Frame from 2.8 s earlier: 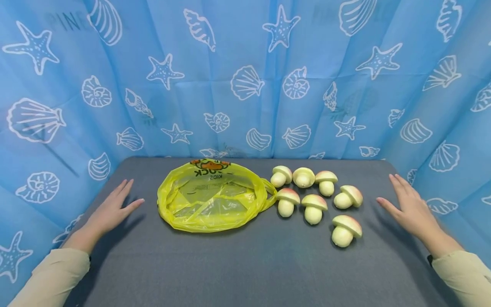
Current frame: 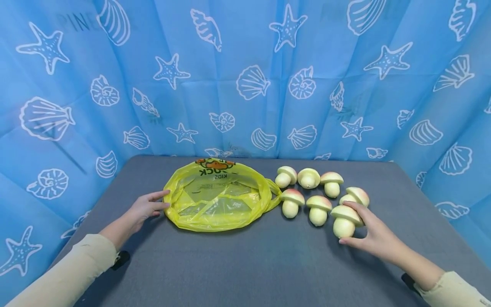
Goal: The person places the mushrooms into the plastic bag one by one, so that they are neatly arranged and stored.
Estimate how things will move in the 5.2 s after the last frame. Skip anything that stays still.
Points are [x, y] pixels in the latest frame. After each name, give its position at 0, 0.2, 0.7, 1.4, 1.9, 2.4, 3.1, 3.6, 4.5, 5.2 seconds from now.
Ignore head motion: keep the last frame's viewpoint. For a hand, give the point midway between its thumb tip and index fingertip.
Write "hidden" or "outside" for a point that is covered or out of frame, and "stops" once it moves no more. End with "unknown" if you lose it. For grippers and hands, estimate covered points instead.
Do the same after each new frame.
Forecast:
cream toy mushroom with pink cap: [345, 221] [342, 216] [321, 208] [304, 199] [294, 194] [283, 191] [260, 187] [251, 182] [235, 175] [227, 172]
right hand: [345, 222] [342, 218] [325, 209] [308, 198] [299, 193] [287, 190] [264, 186] [255, 182] [240, 175] [232, 172]

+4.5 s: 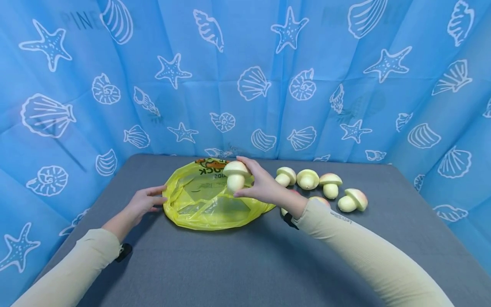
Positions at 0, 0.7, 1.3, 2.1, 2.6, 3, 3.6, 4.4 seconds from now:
cream toy mushroom with pink cap: [236, 175] [227, 172] [217, 169] [206, 172] [201, 174] [196, 175] [195, 178] [193, 181]
right hand: [240, 175] [232, 172] [222, 169] [211, 171] [205, 174] [201, 174] [199, 177] [198, 179]

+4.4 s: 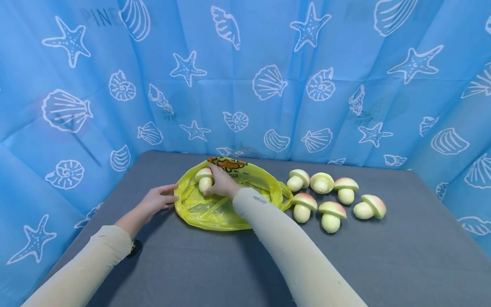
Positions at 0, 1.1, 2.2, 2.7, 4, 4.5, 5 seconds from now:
right hand: [210, 179] [219, 179] [240, 173] [257, 174] [293, 181] [304, 185] [315, 191]

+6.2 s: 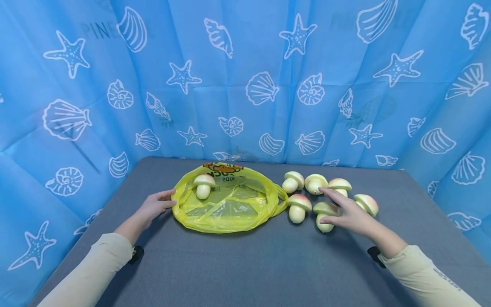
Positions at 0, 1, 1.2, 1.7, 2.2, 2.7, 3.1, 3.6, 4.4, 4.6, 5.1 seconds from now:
cream toy mushroom with pink cap: [326, 217] [325, 216] [325, 216] [324, 215] [325, 212] [326, 207] [324, 204] [317, 201] [304, 194] [302, 193] [292, 191]
right hand: [324, 204] [326, 213] [326, 213] [324, 213] [325, 209] [327, 204] [325, 202] [318, 199] [306, 191] [304, 190] [293, 187]

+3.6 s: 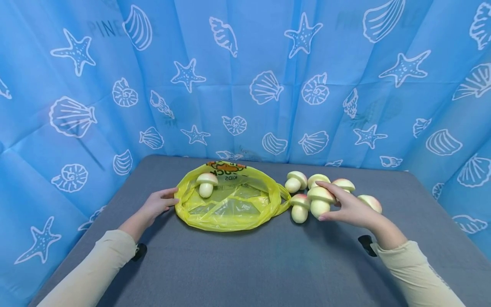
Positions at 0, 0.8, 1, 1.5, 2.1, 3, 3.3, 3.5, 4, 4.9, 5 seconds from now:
cream toy mushroom with pink cap: [321, 201] [308, 194] [305, 193] [296, 190] [281, 185] [265, 179] [258, 177] [256, 176] [247, 175] [233, 176] [233, 175]
right hand: [322, 199] [310, 191] [307, 190] [296, 187] [282, 182] [267, 177] [261, 175] [258, 173] [249, 173] [236, 174] [235, 173]

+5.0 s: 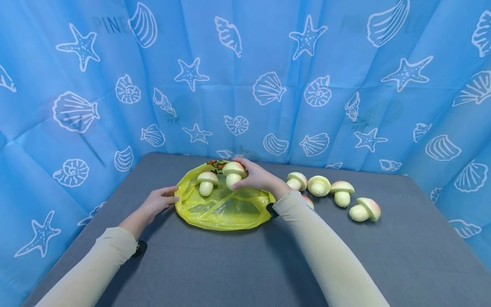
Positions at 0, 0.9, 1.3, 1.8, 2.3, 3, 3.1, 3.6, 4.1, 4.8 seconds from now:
cream toy mushroom with pink cap: [234, 175] [228, 179] stops

